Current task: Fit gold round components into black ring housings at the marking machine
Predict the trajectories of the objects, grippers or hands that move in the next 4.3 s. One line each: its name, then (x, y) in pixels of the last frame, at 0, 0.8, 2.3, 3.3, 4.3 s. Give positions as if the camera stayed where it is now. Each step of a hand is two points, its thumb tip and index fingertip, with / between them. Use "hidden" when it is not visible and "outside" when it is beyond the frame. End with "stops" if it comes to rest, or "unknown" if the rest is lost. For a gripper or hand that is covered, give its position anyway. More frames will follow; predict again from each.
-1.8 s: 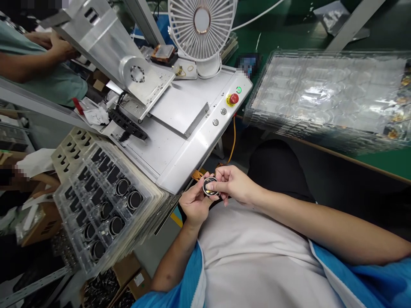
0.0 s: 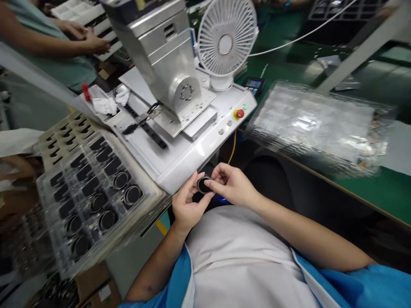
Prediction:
clear plastic tray with white sheet: (315, 124) (315, 124) outside outside outside
left hand: (212, 193)/(196, 172) (227, 199)/(227, 192) (230, 199)/(224, 195) (235, 198)/(229, 194) (232, 196)/(227, 194)

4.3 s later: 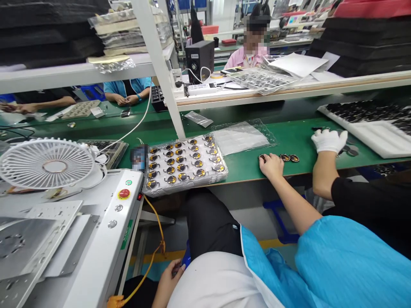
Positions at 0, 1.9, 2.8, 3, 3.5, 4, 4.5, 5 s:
black ring housing: hidden outside outside outside hidden (92, 222) (127, 211) (138, 207)
left hand: (185, 263)/(184, 262) outside unknown

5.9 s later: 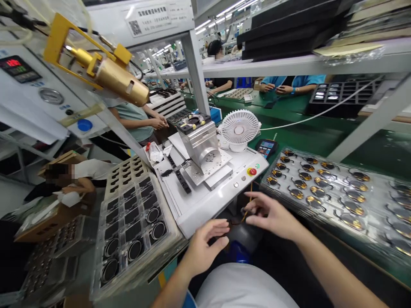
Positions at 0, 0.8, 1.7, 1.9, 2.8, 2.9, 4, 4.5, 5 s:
black ring housing: (246, 214) (233, 239) (227, 249) (227, 250) (218, 247) (219, 249) (236, 251) (225, 236) (226, 238)
gold round component: (273, 181) (273, 177) (228, 222) (226, 222) (221, 218) (215, 213) (236, 217) (227, 232) (229, 235)
left hand: (228, 241)/(226, 222) (240, 251)/(234, 231) (226, 261)/(231, 225) (228, 266)/(230, 227) (216, 259)/(218, 218) (224, 266)/(213, 218) (240, 265)/(237, 226) (228, 251)/(221, 224) (230, 258)/(220, 226)
right hand: (245, 216)/(244, 194) (271, 181)/(275, 182) (241, 228)/(233, 230) (236, 226)/(227, 212) (230, 167)/(236, 165) (230, 175)/(238, 177) (232, 219)/(239, 221) (224, 241)/(234, 235) (227, 241)/(232, 230)

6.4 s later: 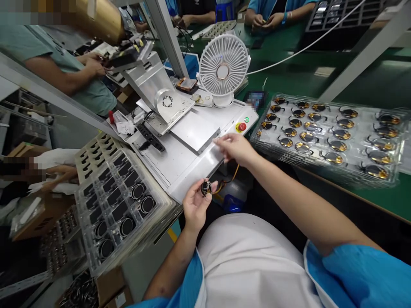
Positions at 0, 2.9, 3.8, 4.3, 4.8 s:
black ring housing: (122, 48) (122, 48) outside (252, 91) (247, 135)
black ring housing: (100, 229) (108, 210) (151, 50) (149, 55) (125, 48)
left hand: (210, 196)/(204, 181) (102, 217)/(106, 216) (144, 51)/(148, 57) (144, 53)/(144, 59) (177, 92)/(159, 64)

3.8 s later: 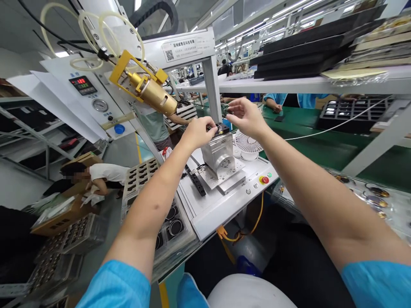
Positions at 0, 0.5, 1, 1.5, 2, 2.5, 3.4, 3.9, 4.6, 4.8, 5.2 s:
black ring housing: (227, 110) (277, 160) (272, 188) (269, 192) (257, 233) (249, 238) (251, 242) (239, 243) (254, 254) (252, 255) (250, 252)
black ring housing: (216, 127) (213, 129) (202, 124) stops
gold round component: (290, 183) (290, 183) (290, 183) (290, 183) (290, 183) (291, 181) (258, 223) (239, 220) (250, 217) (250, 219) (254, 222)
left hand: (214, 129)/(214, 131) (213, 129)/(211, 131) (226, 150)/(218, 134) (213, 243)/(220, 219) (253, 244)/(250, 224) (249, 241)/(245, 229) (253, 254)/(253, 225) (240, 250)/(238, 221) (262, 273)/(253, 230) (259, 274)/(253, 234) (254, 266)/(249, 232)
right hand: (226, 120)/(226, 110) (277, 162)/(282, 156) (263, 192)/(267, 175) (262, 195)/(268, 175) (255, 252)/(255, 221) (289, 187)/(288, 183) (261, 226)/(257, 230) (245, 174)/(248, 173) (248, 218)/(246, 221) (247, 222)/(247, 224) (249, 224)/(255, 228)

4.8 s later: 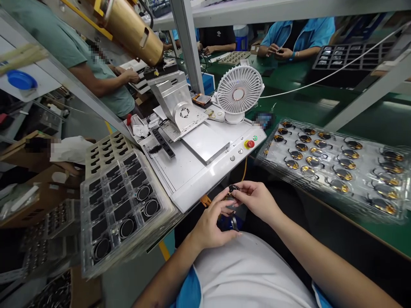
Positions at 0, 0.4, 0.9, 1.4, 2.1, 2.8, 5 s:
black ring housing: (234, 222) (231, 220) (222, 211) (224, 212) (223, 209) (217, 208) hidden
gold round component: (232, 189) (238, 193) (229, 208) (232, 209) (230, 206) (218, 211) hidden
left hand: (240, 236)/(235, 202) (235, 230)/(231, 200) (226, 225)/(217, 202) (229, 229)/(217, 204) (228, 222)/(216, 202) (225, 219)/(213, 194) (151, 206)/(148, 193)
right hand: (229, 192)/(229, 193) (232, 194)/(237, 196) (222, 214)/(233, 207) (224, 215)/(230, 204) (217, 208)/(231, 210) (222, 143)/(232, 147) unknown

